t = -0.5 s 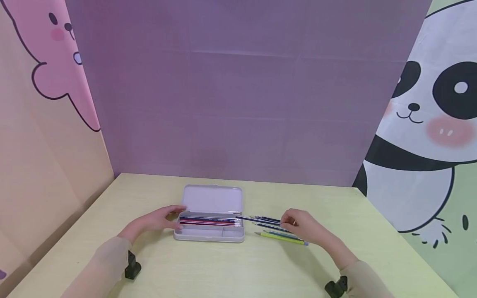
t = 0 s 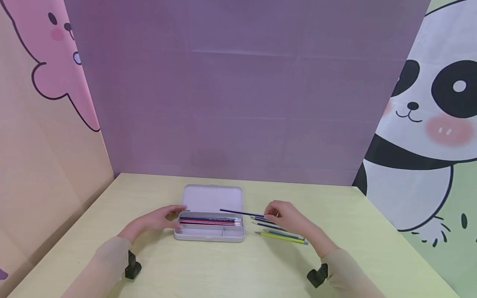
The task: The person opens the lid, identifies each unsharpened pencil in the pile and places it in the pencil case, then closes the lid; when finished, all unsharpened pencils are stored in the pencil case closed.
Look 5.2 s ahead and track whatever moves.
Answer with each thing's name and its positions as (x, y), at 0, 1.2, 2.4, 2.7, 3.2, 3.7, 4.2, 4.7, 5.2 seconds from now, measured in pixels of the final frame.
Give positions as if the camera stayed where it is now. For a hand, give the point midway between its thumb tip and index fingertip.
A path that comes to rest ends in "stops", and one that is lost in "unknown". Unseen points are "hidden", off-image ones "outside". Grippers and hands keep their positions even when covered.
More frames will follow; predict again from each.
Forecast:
dark blue unsharpened pencil: (247, 214) (209, 218) (209, 218) hidden hidden hidden hidden hidden hidden
right hand: (273, 215) (241, 216) (234, 208) (240, 195) (246, 186) (245, 187) (251, 191) (250, 204) (246, 214)

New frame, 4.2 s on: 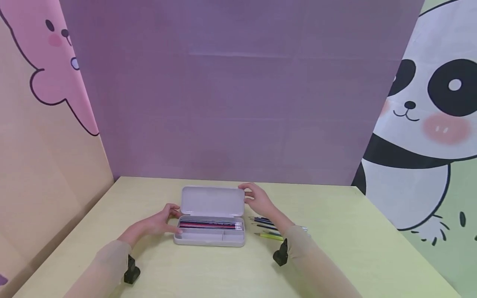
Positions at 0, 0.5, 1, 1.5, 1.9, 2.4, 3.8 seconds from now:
right hand: (250, 192) (249, 205) (245, 216) (242, 222) stops

